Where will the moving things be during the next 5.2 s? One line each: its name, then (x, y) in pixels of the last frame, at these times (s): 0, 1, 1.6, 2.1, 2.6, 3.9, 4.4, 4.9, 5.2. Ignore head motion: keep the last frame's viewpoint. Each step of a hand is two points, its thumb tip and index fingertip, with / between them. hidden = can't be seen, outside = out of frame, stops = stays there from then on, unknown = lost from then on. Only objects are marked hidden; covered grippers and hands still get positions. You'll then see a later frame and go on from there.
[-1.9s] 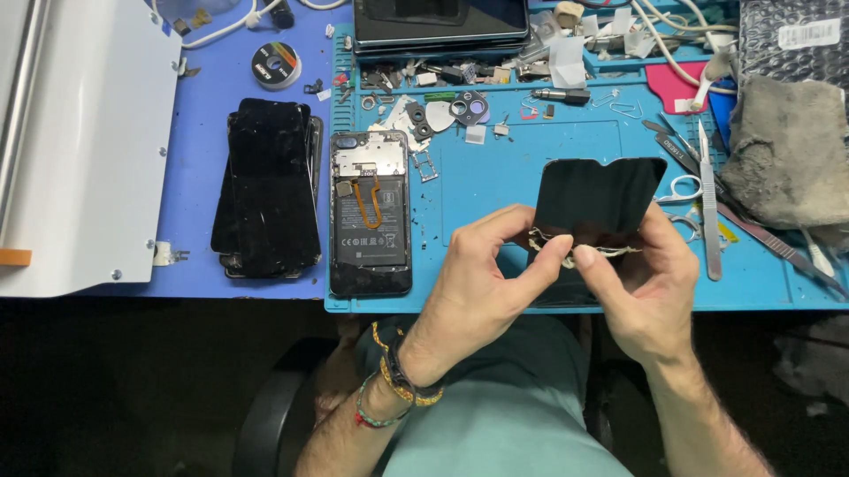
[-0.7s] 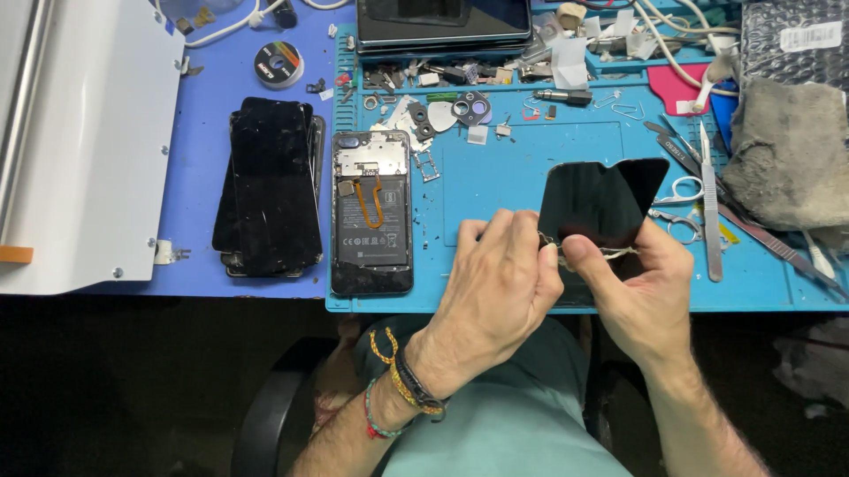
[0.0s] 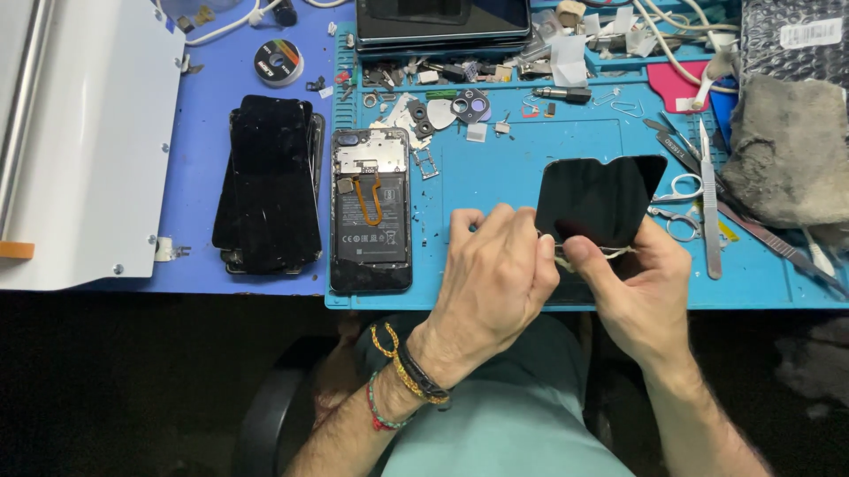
black phone screen with film: (594, 221) (596, 222) (595, 220) (596, 223) (601, 218) (614, 218) stops
left hand: (549, 241)/(534, 239) (561, 251)/(539, 232) (553, 254)/(542, 222) (558, 247)/(542, 236) (579, 252)/(539, 225) (544, 226)/(557, 214) (570, 216)/(557, 236) (540, 207)/(561, 179) (567, 215)/(566, 219)
right hand: (575, 244)/(583, 233) (583, 247)/(585, 234) (590, 245)/(585, 215) (588, 252)/(584, 211) (599, 244)/(604, 190) (602, 236)/(622, 192) (601, 238)/(621, 200) (608, 237)/(634, 186) (606, 238)/(632, 186)

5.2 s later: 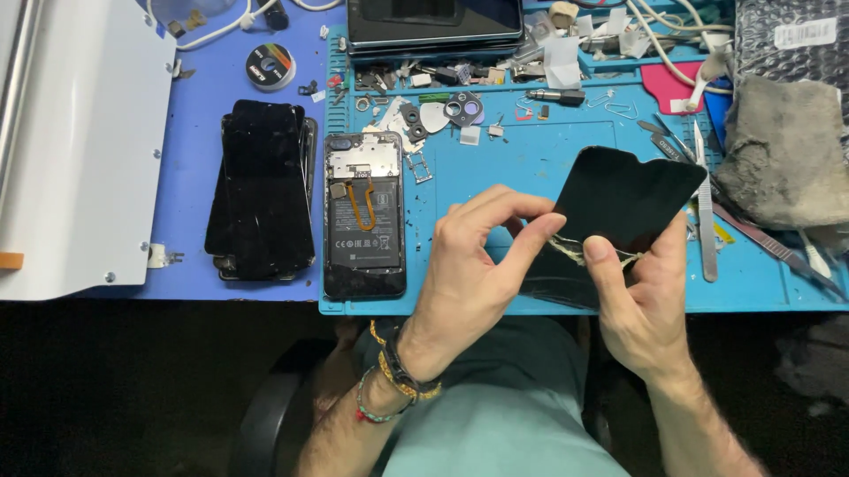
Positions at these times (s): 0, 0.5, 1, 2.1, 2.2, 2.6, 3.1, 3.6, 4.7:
black phone screen with film: (609, 223) (610, 225) (612, 228) (607, 230) (609, 231) (597, 237) (604, 230) stops
left hand: (557, 221)/(557, 225) (549, 234)/(554, 199) (557, 246)/(552, 241) (547, 230)/(556, 229) (554, 233)/(544, 252) (544, 254)/(545, 254) (551, 245)/(548, 249) (544, 239)/(549, 238) (566, 240)/(550, 260)
right hand: (597, 243)/(623, 190) (596, 246)/(625, 191) (600, 246)/(622, 196) (597, 250)/(621, 201) (596, 250)/(618, 207) (591, 254)/(614, 215) (594, 249)/(619, 203) (596, 250)/(621, 210) (595, 248)/(615, 221)

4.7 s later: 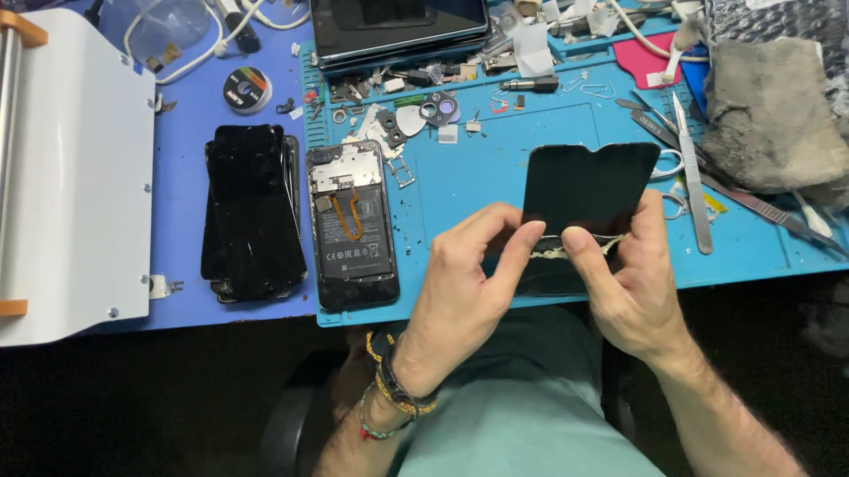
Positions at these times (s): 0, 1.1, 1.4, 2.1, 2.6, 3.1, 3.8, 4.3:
left hand: (539, 228)/(527, 250) (549, 249)/(539, 241) (560, 261)/(544, 247) (541, 245)/(549, 227) (533, 247)/(536, 211) (530, 248)/(535, 242) (523, 247)/(532, 228) (526, 248)/(532, 231)
right hand: (576, 232)/(594, 203) (579, 235)/(585, 202) (550, 230)/(577, 185) (574, 243)/(581, 174) (556, 235)/(575, 185) (571, 249)/(580, 184) (574, 254)/(585, 178) (559, 247)/(579, 185)

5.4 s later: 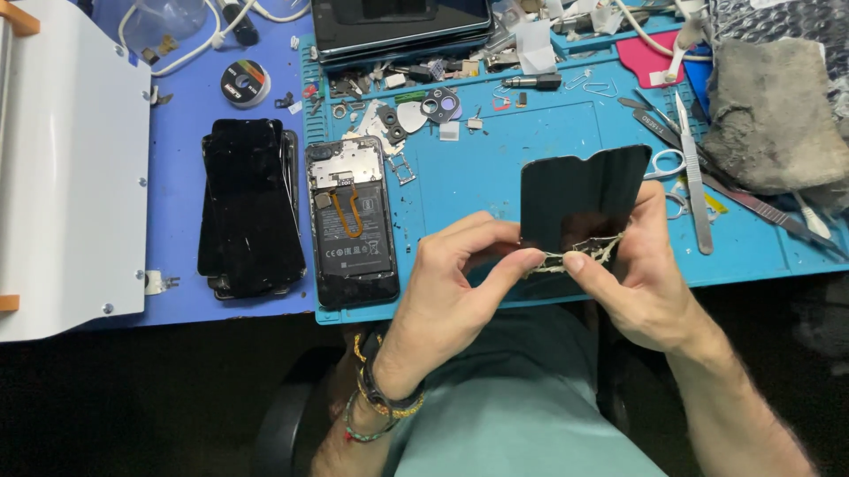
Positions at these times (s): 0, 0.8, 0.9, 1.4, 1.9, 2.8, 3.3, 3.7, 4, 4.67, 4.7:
black phone screen with film: (577, 220) (582, 217) (579, 216) (553, 201) (549, 206) (547, 173) (546, 165) (542, 164) (544, 167) (552, 166) (553, 166)
left hand: (542, 256)/(533, 253) (558, 248)/(538, 249) (556, 242)/(536, 252) (530, 227)/(507, 251) (522, 226)/(517, 219) (517, 195)/(513, 165) (530, 201)/(512, 210) (528, 205)/(502, 215) (540, 192)/(532, 188) (555, 201)/(550, 194) (555, 197)/(552, 189)
right hand: (576, 257)/(594, 212) (588, 256)/(601, 208) (605, 244)/(609, 202) (548, 226)/(555, 217) (580, 229)/(551, 201) (562, 191)/(563, 174) (569, 197)/(545, 171) (564, 183)/(545, 172) (562, 200)/(537, 155) (584, 184)/(592, 213) (585, 185)/(591, 214)

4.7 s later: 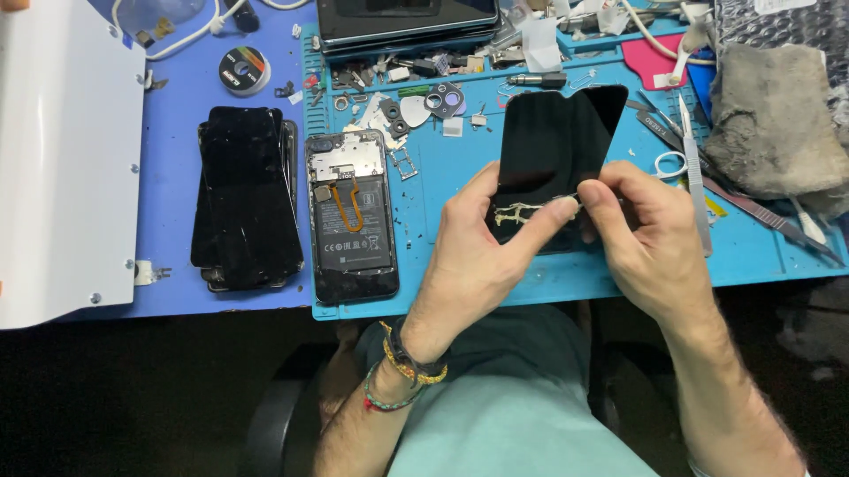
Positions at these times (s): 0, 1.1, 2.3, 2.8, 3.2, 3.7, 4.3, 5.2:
left hand: (557, 195)/(553, 187) (560, 196)/(553, 198) (545, 209)/(540, 213) (547, 202)/(544, 202) (546, 214)/(544, 206) (557, 208)/(551, 194) (564, 209)/(555, 191) (564, 204)/(547, 204)
right hand: (586, 184)/(590, 213) (583, 204)/(572, 201) (571, 190)/(588, 219) (566, 213)/(566, 202) (574, 196)/(582, 221) (576, 213)/(569, 210) (576, 204)/(575, 222) (577, 209)/(574, 224)

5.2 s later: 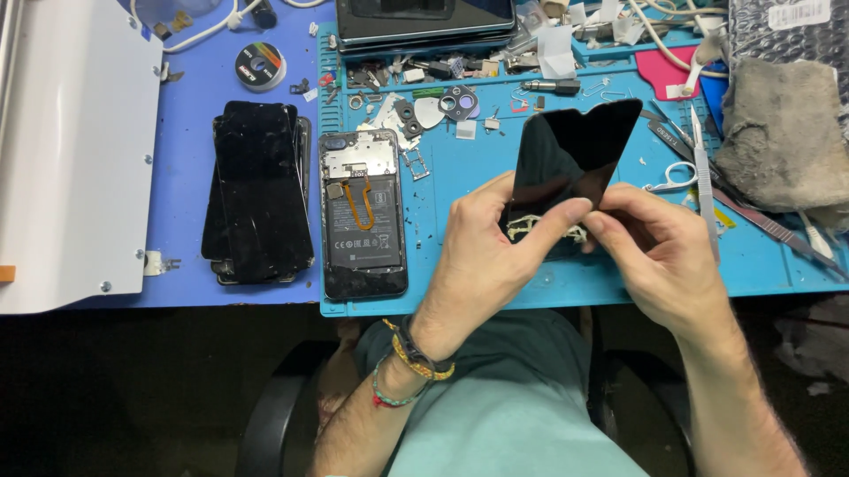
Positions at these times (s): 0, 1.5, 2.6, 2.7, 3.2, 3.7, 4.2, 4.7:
left hand: (582, 209)/(565, 208) (571, 213)/(561, 205) (551, 222)/(533, 209) (549, 224)/(533, 195) (555, 225)/(539, 215) (547, 229)/(543, 194) (548, 231)/(525, 197) (550, 232)/(546, 228)
right hand: (591, 215)/(587, 230) (585, 220)/(585, 219) (581, 228)/(584, 221) (577, 217)/(587, 229) (574, 227)/(570, 219) (567, 224)/(568, 222) (583, 222)/(579, 213) (578, 232)/(573, 224)

